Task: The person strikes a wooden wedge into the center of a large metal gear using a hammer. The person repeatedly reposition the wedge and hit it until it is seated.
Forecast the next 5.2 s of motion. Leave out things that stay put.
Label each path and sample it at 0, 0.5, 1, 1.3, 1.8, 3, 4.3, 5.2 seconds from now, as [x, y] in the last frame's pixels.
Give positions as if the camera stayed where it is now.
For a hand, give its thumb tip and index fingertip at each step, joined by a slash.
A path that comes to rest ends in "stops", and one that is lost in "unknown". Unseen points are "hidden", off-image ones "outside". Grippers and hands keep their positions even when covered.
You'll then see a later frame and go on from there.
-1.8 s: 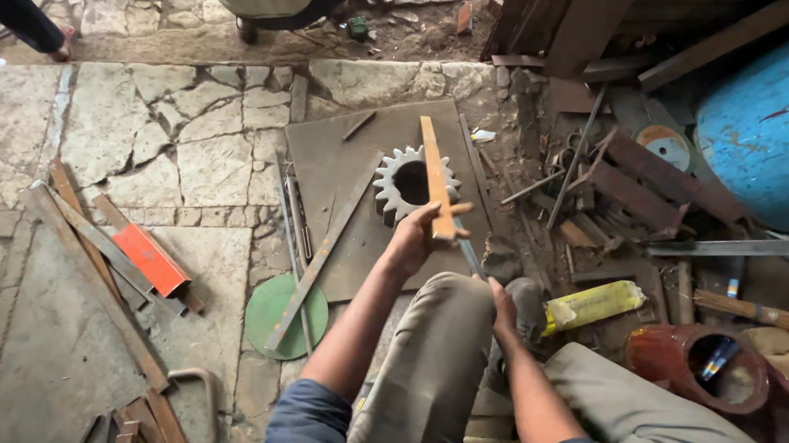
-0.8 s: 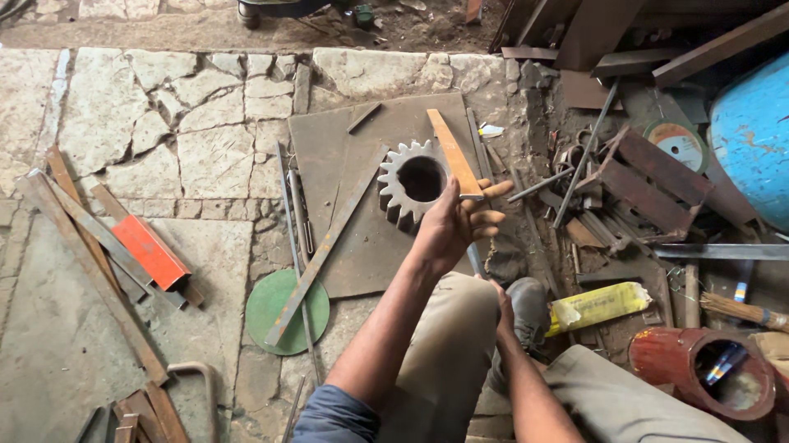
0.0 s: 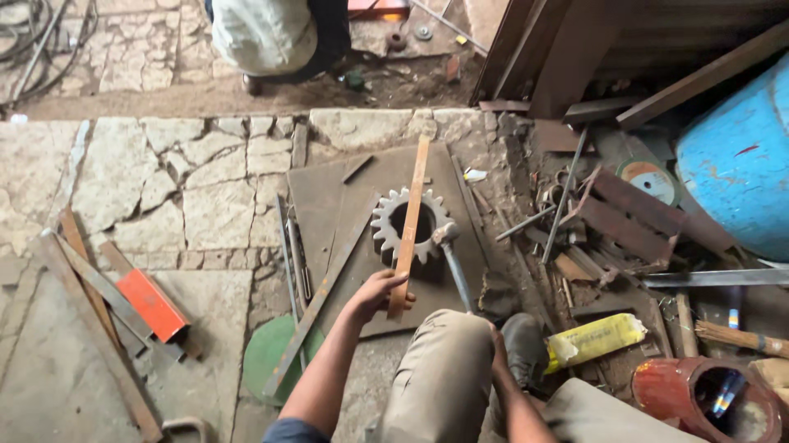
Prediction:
long rusty flat metal bar: [411, 224] [436, 65] [389, 246] [395, 234] [423, 203] [397, 225] [426, 218] [467, 293]
metal-handled sledgehammer: [457, 273] [461, 277] [456, 276] [455, 272] [455, 285] [475, 266] [623, 113] [534, 157]
left hand: [404, 278]/[407, 285] [420, 216]/[411, 181] [388, 278]/[380, 291] [399, 255]/[403, 254] [422, 231]/[445, 229] [377, 309]/[373, 314] [375, 300]/[370, 300] [414, 325]/[398, 333]
right hand: [474, 324]/[473, 314] [489, 312]/[470, 307] [473, 320]/[468, 314] [486, 312]/[468, 310] [463, 327]/[464, 324] [488, 306]/[480, 330] [528, 186]/[510, 193] [537, 235]/[519, 249]

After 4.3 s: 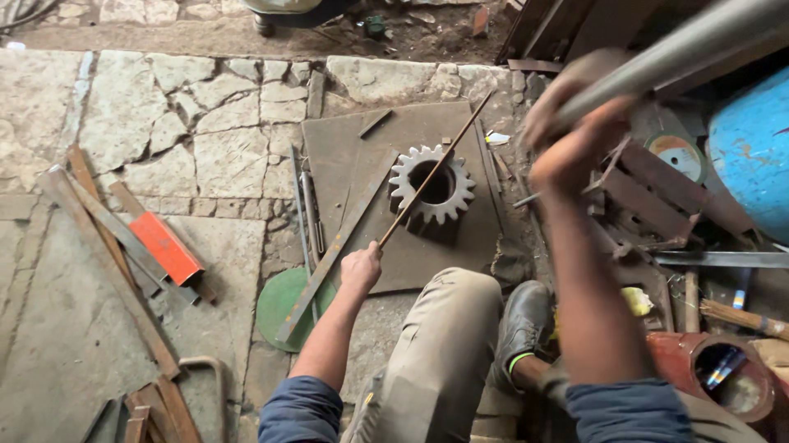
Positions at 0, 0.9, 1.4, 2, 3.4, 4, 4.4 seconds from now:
long rusty flat metal bar: [434, 171] [472, 249] [437, 181] [453, 151] [461, 134] [422, 171] [419, 166]
metal-handled sledgehammer: [678, 52] [566, 103] [549, 129] [573, 124] [593, 121] [495, 160] [462, 173]
left hand: [379, 253]/[374, 253] [418, 279]/[401, 286] [395, 251]/[391, 271] [449, 186]/[478, 184] [458, 162]/[488, 160] [384, 245]/[375, 236] [368, 249]/[368, 246]
right hand: [560, 134]/[536, 143] [561, 188]/[537, 203] [555, 200]/[532, 210] [567, 199]/[535, 211] [572, 206]/[536, 216] outside/[765, 120] [472, 209]/[485, 222]

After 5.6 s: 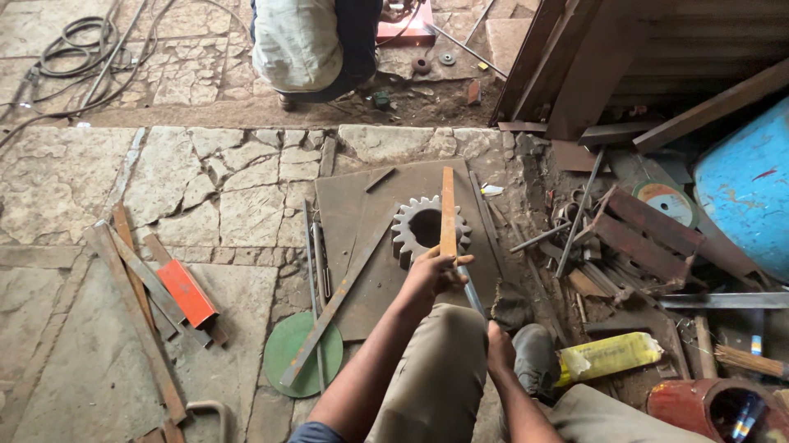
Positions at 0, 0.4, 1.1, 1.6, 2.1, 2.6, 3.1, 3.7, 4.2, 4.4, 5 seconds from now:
long rusty flat metal bar: [449, 214] [448, 214] [454, 201] [456, 198] [456, 204] [455, 213] [454, 211] [460, 202] [457, 205] [461, 203] [453, 186]
metal-handled sledgehammer: [471, 293] [470, 293] [467, 300] [469, 299] [466, 285] [474, 272] [480, 281] [475, 275] [474, 289] [477, 299] [478, 310]
left hand: [450, 257]/[457, 245] [448, 256]/[456, 246] [446, 223]/[472, 228] [449, 220]/[476, 221] [442, 209]/[469, 209] [420, 205]/[456, 227] [422, 192]/[462, 215] [429, 192]/[471, 217] [441, 210]/[472, 223] [455, 226]/[479, 232] [456, 206]/[477, 213]
right hand: [484, 326]/[487, 329] [481, 329]/[485, 331] [477, 336]/[482, 339] [476, 336]/[481, 341] [470, 315]/[481, 328] [481, 306]/[487, 307] [491, 307]/[498, 315] [484, 300]/[486, 318] [480, 314]/[488, 322] [480, 318]/[486, 326] [477, 322]/[486, 335]

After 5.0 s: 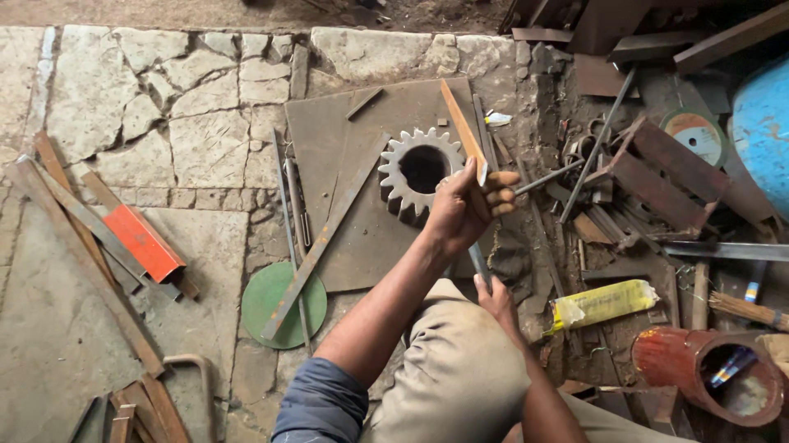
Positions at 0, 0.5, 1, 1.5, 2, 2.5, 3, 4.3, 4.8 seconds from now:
long rusty flat metal bar: [464, 129] [450, 165] [432, 171] [424, 203] [410, 225] [409, 218] [394, 182] [410, 187] [397, 150]
metal-handled sledgehammer: [478, 261] [482, 230] [772, 165] [523, 110] [494, 170] [485, 171] [678, 131] [735, 109] [524, 205]
left hand: [466, 158]/[494, 168] [423, 153]/[455, 165] [399, 234]/[393, 252] [389, 269]/[380, 281] [375, 298]/[359, 300] [375, 294]/[357, 295] [380, 261]/[376, 262] [418, 207]/[416, 204] [407, 174]/[410, 175]
right hand: [477, 276]/[485, 287] [491, 278]/[484, 297] [670, 195]/[637, 177] [518, 185]/[508, 205] [491, 201]/[493, 223] [499, 195]/[498, 215] [642, 203]/[596, 194] [710, 218]/[662, 233] [525, 216]/[520, 235]

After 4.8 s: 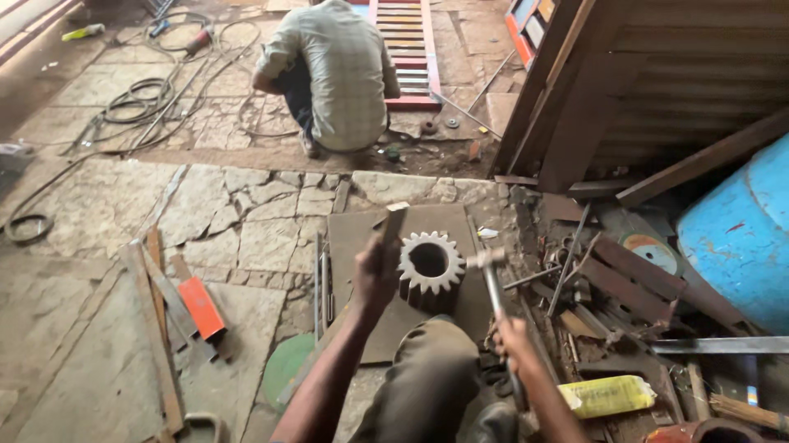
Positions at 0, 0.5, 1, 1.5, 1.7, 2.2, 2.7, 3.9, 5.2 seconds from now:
long rusty flat metal bar: [391, 229] [436, 164] [413, 244] [447, 239] [453, 237] [448, 223] [441, 219] [443, 275] [448, 235]
metal-handled sledgehammer: [496, 299] [482, 353] [485, 360] [483, 361] [482, 364] [484, 366] [484, 367] [464, 298] [469, 346]
left hand: [396, 243]/[398, 245] [401, 175]/[399, 170] [373, 275]/[374, 281] [444, 272]/[455, 274] [455, 269]/[464, 275] [454, 252]/[465, 255] [445, 241]/[473, 239] [415, 341]/[412, 319] [444, 253]/[463, 259]
right hand: [497, 307]/[495, 325] [479, 352]/[477, 370] [481, 361]/[481, 378] [483, 371]/[483, 388] [482, 375]/[483, 392] [484, 379]/[485, 397] [487, 384]/[487, 400] [466, 316]/[473, 317] [475, 361]/[471, 378]

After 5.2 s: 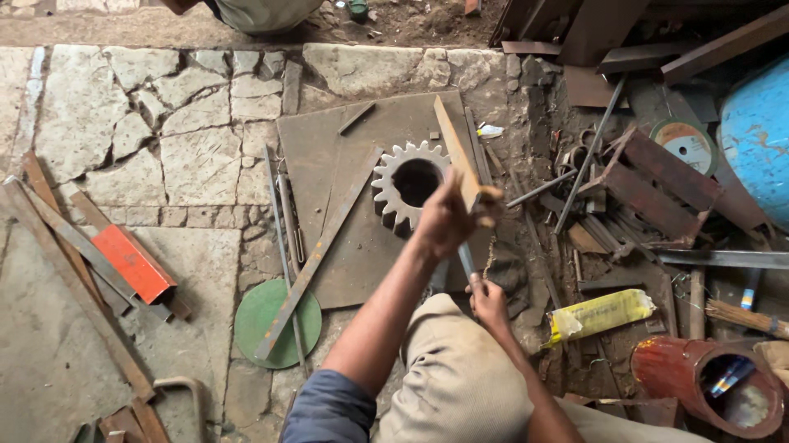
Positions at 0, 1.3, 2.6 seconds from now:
long rusty flat metal bar: [457, 153] [408, 249] outside
metal-handled sledgehammer: [466, 258] [556, 151] [476, 229]
left hand: [446, 170]/[474, 179] [370, 327]/[367, 326] [156, 269]/[84, 278]
right hand: [473, 277]/[468, 292] [533, 210]/[516, 211] [389, 262]/[393, 281]

